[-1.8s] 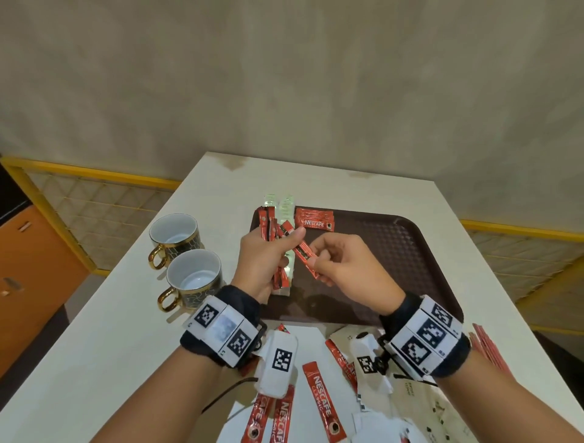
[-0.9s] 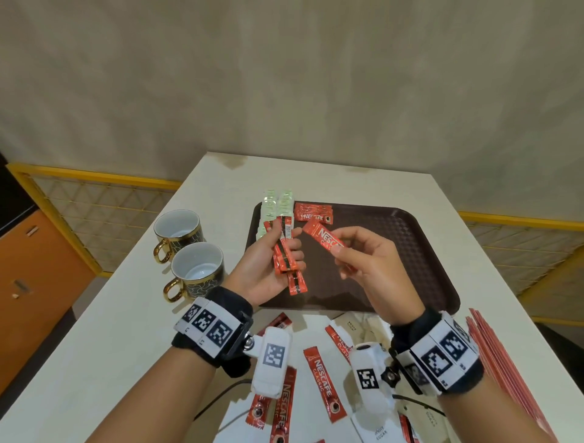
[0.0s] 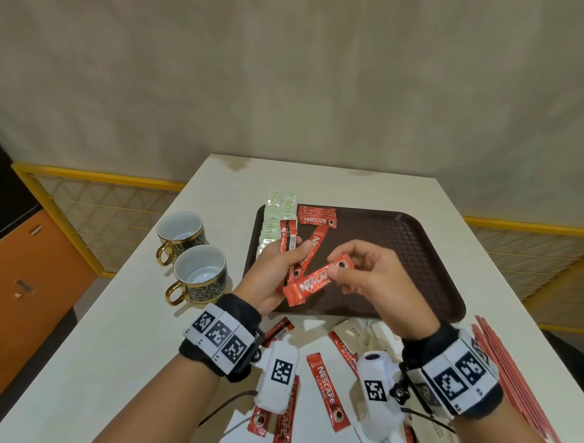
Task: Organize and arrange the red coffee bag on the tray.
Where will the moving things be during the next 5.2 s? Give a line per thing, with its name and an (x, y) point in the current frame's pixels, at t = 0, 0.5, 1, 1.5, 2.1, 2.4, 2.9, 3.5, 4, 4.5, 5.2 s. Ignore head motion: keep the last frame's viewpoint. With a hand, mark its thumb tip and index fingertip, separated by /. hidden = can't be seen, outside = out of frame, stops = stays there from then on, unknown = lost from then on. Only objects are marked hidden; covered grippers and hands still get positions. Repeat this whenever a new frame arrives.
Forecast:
red Nescafe coffee sachet: (318, 279) (322, 267) (327, 248) (312, 250) (312, 250) (319, 246) (319, 240) (312, 225) (310, 225) (310, 224) (314, 224)
small bunch of red coffee sachets: (289, 251) (290, 267) (264, 258) (267, 264) (270, 264) (277, 273) (281, 250) (275, 231) (272, 236) (268, 236) (303, 255)
left hand: (312, 245)/(308, 240) (323, 253)/(320, 254) (296, 245)/(295, 236) (294, 246)/(294, 242) (300, 244)/(302, 241) (307, 256)/(307, 258) (305, 241)/(304, 243) (295, 226)/(297, 225) (291, 228)/(291, 233) (282, 213)/(289, 225) (312, 236)/(325, 236)
right hand: (329, 268)/(330, 259) (330, 248)/(331, 236) (345, 253)/(339, 247) (330, 256)/(331, 255) (336, 243)/(334, 236) (338, 226)/(335, 219) (331, 232)/(333, 218) (322, 229)/(320, 222) (324, 221)/(319, 218) (321, 221)/(320, 216) (313, 227)/(310, 222)

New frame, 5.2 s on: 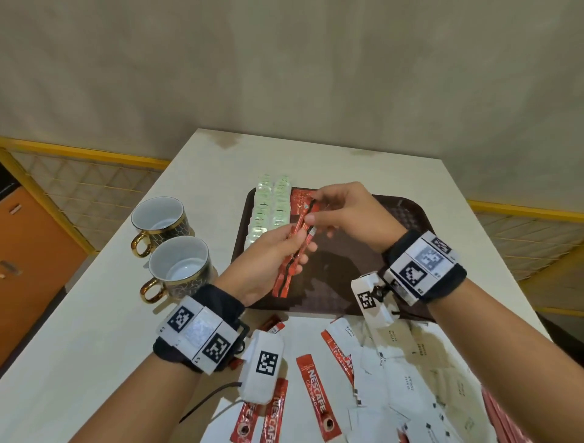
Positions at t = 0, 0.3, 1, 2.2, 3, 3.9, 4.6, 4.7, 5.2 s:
small bunch of red coffee sachets: (294, 251) (298, 260) (310, 267) (318, 255) (309, 262) (319, 250) (304, 263) (302, 263) (292, 259)
left hand: (305, 230)/(319, 229) (303, 239)/(322, 244) (315, 253)/(329, 251) (328, 261)/(329, 260) (303, 241)/(317, 271) (269, 242)/(288, 239) (292, 256)/(292, 239) (291, 253)/(291, 237) (290, 251)/(290, 235)
right hand: (306, 219)/(303, 213) (322, 227)/(319, 217) (326, 241)/(332, 219) (326, 246)/(323, 241) (305, 257)/(308, 260) (327, 242)/(311, 239) (307, 257)/(298, 258) (307, 258)/(298, 255) (304, 260)/(292, 241)

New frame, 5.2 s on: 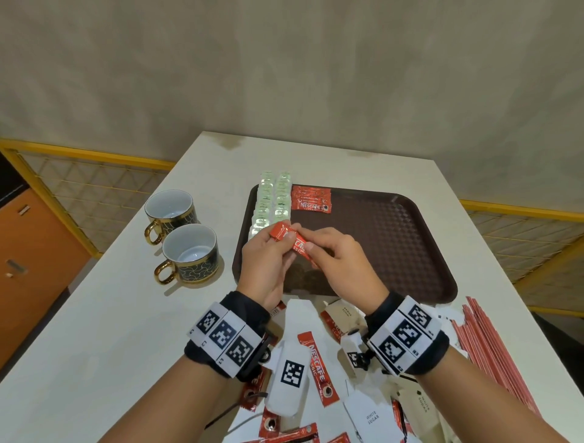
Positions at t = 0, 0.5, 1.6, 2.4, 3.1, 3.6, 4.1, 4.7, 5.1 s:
small bunch of red coffee sachets: (294, 243) (289, 237) (311, 206) (307, 208) (307, 208) (312, 211) stops
red Nescafe coffee sachet: (264, 310) (264, 310) (264, 310) (264, 310) (264, 310) (264, 310) (267, 313) (260, 321) (268, 339)
red Nescafe coffee sachet: (318, 368) (318, 368) (318, 368) (318, 368) (318, 368) (318, 368) (312, 364) (347, 333) (344, 318)
left hand: (292, 235)/(292, 222) (289, 229)/(298, 222) (291, 234)/(296, 228) (282, 242)/(289, 233) (276, 244)/(284, 235) (271, 267)/(279, 266) (264, 314)/(255, 306) (277, 326)/(252, 314) (259, 349)/(247, 329)
right hand: (305, 242)/(294, 225) (303, 250)/(290, 231) (320, 213)/(320, 202) (318, 211)/(313, 203) (316, 209)/(307, 201) (337, 203)/(332, 181) (300, 379)/(307, 341) (344, 314)/(335, 313) (342, 301)/(339, 291)

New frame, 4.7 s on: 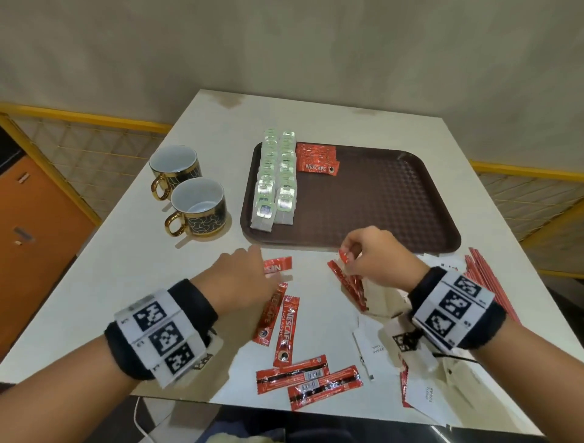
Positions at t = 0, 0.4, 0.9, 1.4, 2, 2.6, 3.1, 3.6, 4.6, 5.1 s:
red Nescafe coffee sachet: (271, 267) (278, 284) hidden hidden hidden hidden hidden hidden hidden hidden
red Nescafe coffee sachet: (354, 279) (351, 265) (316, 248) hidden hidden hidden hidden hidden hidden hidden
red Nescafe coffee sachet: (292, 375) (292, 375) (292, 375) (292, 375) (305, 312) (321, 215) hidden hidden hidden hidden
red Nescafe coffee sachet: (325, 387) (325, 387) (325, 387) (325, 387) (309, 321) (320, 224) hidden hidden hidden hidden
red Nescafe coffee sachet: (343, 280) (343, 280) (343, 280) (343, 280) (343, 280) (343, 280) (343, 280) (343, 280) (325, 222) hidden
red Nescafe coffee sachet: hidden hidden hidden hidden hidden hidden hidden (333, 294) (321, 228) hidden
thick bunch of red coffee sachets: hidden hidden (291, 243) (256, 217) (247, 197) (277, 200) (292, 217) (284, 213) (280, 213) (333, 228)
left hand: (287, 272)/(262, 263) (270, 295)/(257, 278) (312, 212)/(321, 232) (277, 222)/(278, 229) (275, 199)/(264, 214) (304, 186)/(310, 197) (312, 218)/(326, 211) (303, 211)/(316, 203) (310, 188)/(312, 208) (359, 237)/(352, 229)
right hand: (351, 261)/(343, 261) (350, 249)/(347, 239) (312, 248)/(319, 240) (314, 336)/(304, 278) (315, 314)/(314, 315) (335, 216)/(325, 208) (340, 248)/(360, 250) (405, 237)/(409, 255) (318, 223)/(321, 228) (426, 300)/(425, 286)

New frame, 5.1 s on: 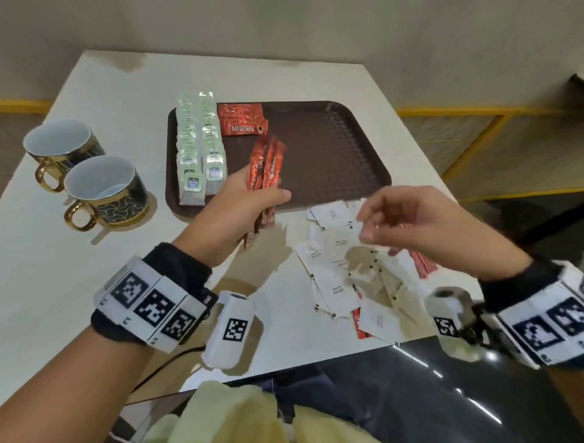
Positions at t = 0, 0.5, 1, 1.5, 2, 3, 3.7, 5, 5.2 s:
red Nescafe coffee sachet: (359, 322) (359, 322) (360, 314) (384, 244) (269, 214) hidden hidden hidden hidden
thick bunch of red coffee sachets: (264, 185) (281, 194) (256, 195) (248, 193) (242, 201) (217, 186) (230, 193) (203, 174) (198, 170)
red Nescafe coffee sachet: hidden hidden hidden hidden hidden (244, 159) (262, 181) (263, 183) (269, 192)
left hand: (292, 190)/(284, 183) (304, 193)/(301, 184) (281, 188)/(283, 187) (275, 181)/(278, 183) (272, 185)/(285, 189) (236, 159)/(244, 163) (254, 181)/(251, 168) (232, 155)/(228, 158) (224, 148)/(223, 152)
right hand: (361, 237)/(360, 225) (389, 273)/(394, 279) (348, 320)/(375, 312) (393, 242)/(390, 240) (282, 202)/(270, 184) (241, 190)/(251, 190) (258, 173)/(269, 157) (253, 180)/(238, 169) (258, 192)/(254, 187)

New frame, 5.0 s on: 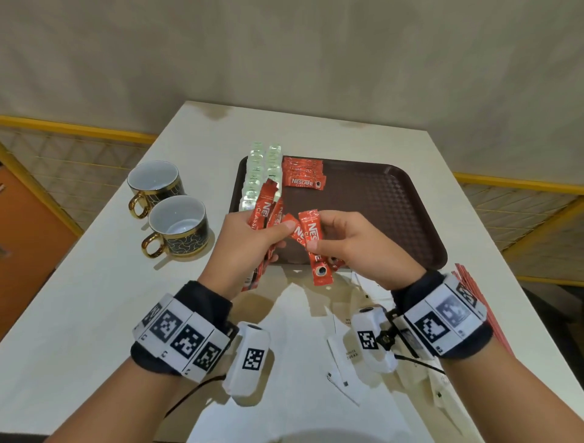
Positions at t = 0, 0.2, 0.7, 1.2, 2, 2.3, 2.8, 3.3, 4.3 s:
thick bunch of red coffee sachets: (263, 230) (260, 226) (260, 229) (258, 230) (256, 196) (244, 203) (241, 205) (232, 209) (234, 215)
red Nescafe coffee sachet: (316, 247) (320, 257) (312, 238) (308, 217) (308, 185) (298, 187) (302, 191) (298, 192) (297, 186)
left hand: (292, 218)/(288, 219) (286, 210)/(285, 213) (293, 224)/(285, 224) (283, 218)/(278, 216) (279, 193)/(276, 194) (269, 194)/(267, 194) (263, 195)/(260, 197) (256, 198)/(252, 202) (257, 204)/(252, 210)
right hand: (307, 243)/(294, 229) (309, 255)/(307, 249) (312, 254)/(310, 239) (325, 214)/(321, 207) (316, 188)/(315, 181) (306, 188)/(305, 181) (309, 178)/(302, 176) (303, 197)/(307, 192) (304, 191)/(306, 180)

